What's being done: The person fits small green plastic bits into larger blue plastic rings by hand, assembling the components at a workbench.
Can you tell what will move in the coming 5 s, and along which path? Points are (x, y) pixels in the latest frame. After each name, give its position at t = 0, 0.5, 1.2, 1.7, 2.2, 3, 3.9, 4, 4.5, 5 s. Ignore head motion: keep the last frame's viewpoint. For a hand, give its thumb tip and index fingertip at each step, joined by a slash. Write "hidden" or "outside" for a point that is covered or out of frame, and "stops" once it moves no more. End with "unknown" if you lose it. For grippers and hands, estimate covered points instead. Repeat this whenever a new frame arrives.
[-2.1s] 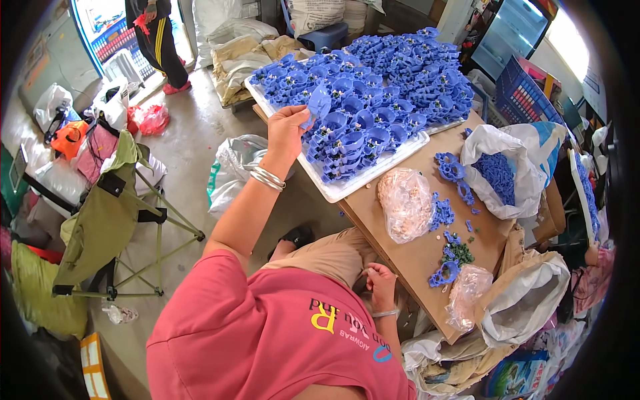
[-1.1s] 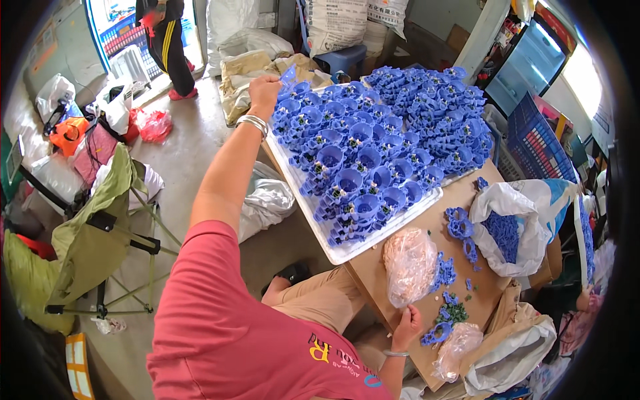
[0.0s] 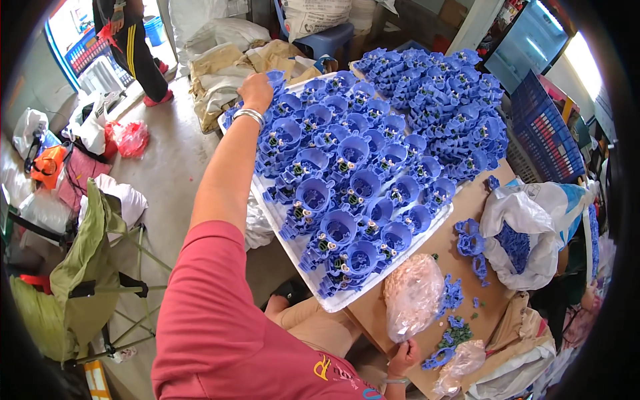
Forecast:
blue plastic ring: (480, 267) (480, 267) (480, 267) (480, 267) (480, 267) (480, 267) (475, 259) (477, 271) (396, 358) (373, 367)
left hand: (265, 84)/(267, 82) (268, 89)/(275, 82) (249, 87)/(255, 79) (292, 318)/(307, 314) (330, 313)/(341, 301) (360, 349)/(367, 345) (334, 333)/(344, 328) (347, 331)/(358, 327) (390, 328)/(405, 336) (376, 334)/(386, 347)
right hand: (405, 343)/(406, 339) (406, 343)/(407, 339) (403, 344)/(406, 339) (401, 337)/(403, 333) (411, 333)/(412, 326) (430, 322)/(432, 316) (463, 266)/(463, 262) (457, 283)/(458, 277) (385, 369)/(387, 366) (392, 361)/(402, 349)

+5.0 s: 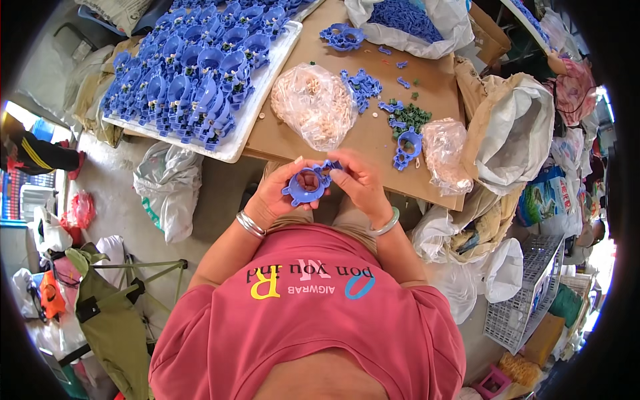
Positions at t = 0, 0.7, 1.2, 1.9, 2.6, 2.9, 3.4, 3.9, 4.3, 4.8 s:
blue plastic ring: (308, 184) (314, 151) (297, 152) (294, 152) (292, 144) (308, 151) (315, 153) (314, 155) (305, 153) (294, 152)
small green plastic bit: hidden hidden hidden hidden (343, 121) (308, 169) (310, 175) (311, 177) (305, 171) (294, 167)
left hand: (294, 155)/(322, 165) (313, 172)/(318, 148) (287, 163)/(301, 151) (278, 157)/(296, 152) (277, 151)/(298, 143) (290, 158)/(311, 148) (298, 161)/(317, 155) (298, 167)/(315, 152) (289, 162)/(309, 149) (277, 159)/(297, 149)
right hand: (336, 172)/(335, 153) (331, 168)/(332, 165) (340, 159)/(338, 154) (396, 97)/(395, 95) (349, 126)/(347, 122) (320, 178)/(314, 172) (323, 180)/(317, 174) (321, 174)/(320, 167) (326, 164)/(324, 158) (315, 97)/(312, 96)

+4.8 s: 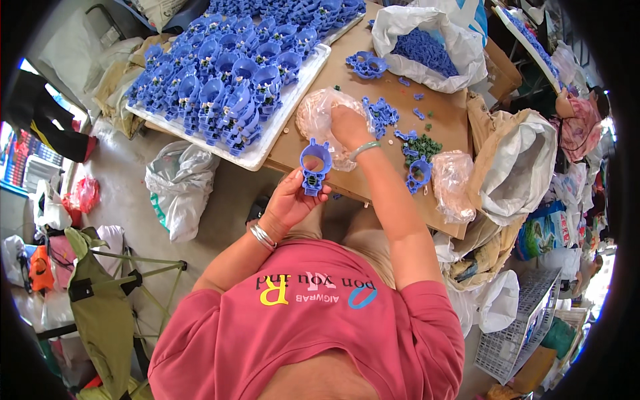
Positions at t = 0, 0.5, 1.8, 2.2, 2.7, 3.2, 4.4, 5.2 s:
small green plastic bit: (312, 181) (307, 176) (326, 186) (324, 185) hidden hidden hidden hidden
left hand: (298, 171)/(316, 165) (292, 167)/(311, 158) (310, 181)/(323, 162) (312, 182)/(321, 161) (314, 185)/(320, 162) (315, 187)/(325, 167) stops
right hand: (336, 118)/(333, 117) (344, 116)/(342, 113) (334, 178)/(330, 173) (333, 179)/(331, 175) (330, 188)/(333, 186) (329, 192)/(331, 190) stops

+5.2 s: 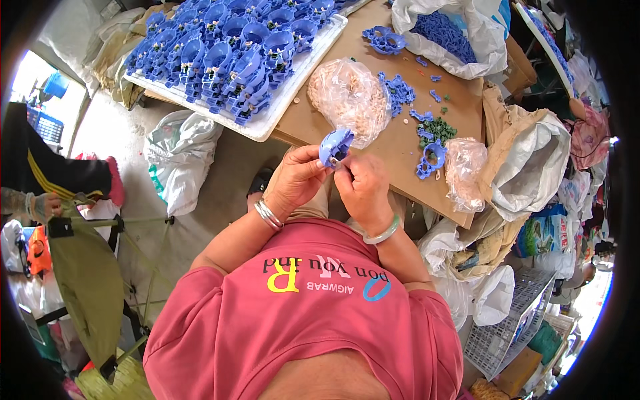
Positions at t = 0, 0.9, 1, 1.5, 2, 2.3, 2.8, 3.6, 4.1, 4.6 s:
blue plastic ring: (336, 148) (333, 149) (334, 149) (333, 143) (327, 144) (323, 142) (331, 146) stops
left hand: (321, 163)/(330, 148) (318, 165)/(330, 152) (318, 166)/(330, 152) (321, 159)/(331, 142) (314, 160)/(325, 143) (310, 154)/(321, 141) (318, 157)/(330, 145) unknown
right hand: (341, 167)/(344, 169) (337, 169)/(339, 168) (336, 169)/(339, 168) (343, 161)/(346, 163) (336, 167)/(336, 165) (433, 164)/(434, 160) (456, 169)/(457, 160) (466, 157)/(466, 151) (468, 167)/(469, 161) (461, 162)/(459, 158)

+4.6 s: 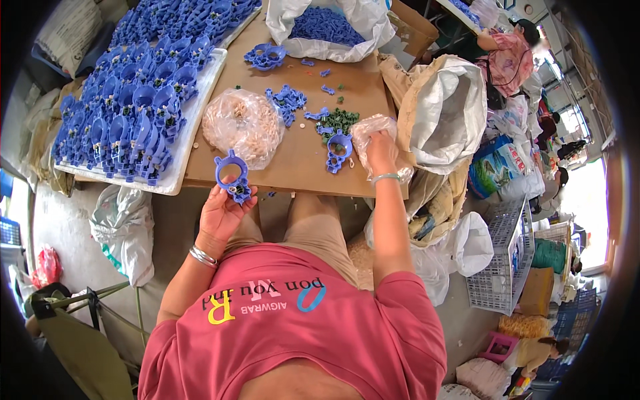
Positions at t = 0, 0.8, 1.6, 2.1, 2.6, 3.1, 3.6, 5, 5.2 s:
blue plastic ring: (233, 176) (234, 175) (231, 175) (232, 176) (240, 180) (240, 181) (244, 183) stops
small pale pink plastic peg: hidden hidden (291, 162) (279, 172) (250, 188) (250, 183) (252, 190) hidden (252, 191)
left hand: (223, 189)/(233, 176) (224, 189)/(234, 174) (220, 190)/(231, 175) (222, 190)/(233, 176) (233, 198)/(244, 176) (232, 197)/(242, 176) (236, 197)/(245, 177) (237, 196)/(246, 183) (230, 188)/(246, 180)
right hand: (375, 140)/(372, 138) (387, 140)/(388, 139) (295, 164)/(295, 158) (286, 172)/(282, 168) (259, 189)/(259, 185) (259, 190)/(259, 187) (257, 190)/(259, 187) (259, 190)/(262, 190) (263, 183)/(266, 169)

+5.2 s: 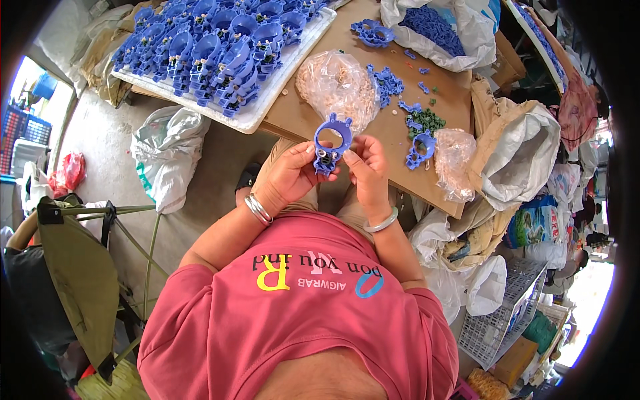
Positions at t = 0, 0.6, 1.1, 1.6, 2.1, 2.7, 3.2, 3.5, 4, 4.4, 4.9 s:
blue plastic ring: (332, 143) (333, 148) (332, 144) (334, 147) (335, 149) (330, 144) (336, 149) (335, 150) (342, 145) (342, 144) (339, 154)
left hand: (312, 145)/(330, 144) (311, 145)/(332, 150) (316, 153)/(330, 143) (319, 160)/(330, 146) (322, 165)/(334, 150) (312, 155)/(327, 144) (320, 158)/(330, 142) (320, 156)/(328, 145) (322, 158)/(320, 140) (331, 170)/(334, 152) (316, 157)/(331, 154)
right hand: (348, 153)/(353, 140) (344, 157)/(346, 137) (341, 160)/(342, 160) (339, 160)/(341, 159) (338, 162)/(340, 159) (340, 155)/(344, 146) (335, 162)/(348, 136) (334, 163)/(345, 138) (348, 149)/(349, 136) stops

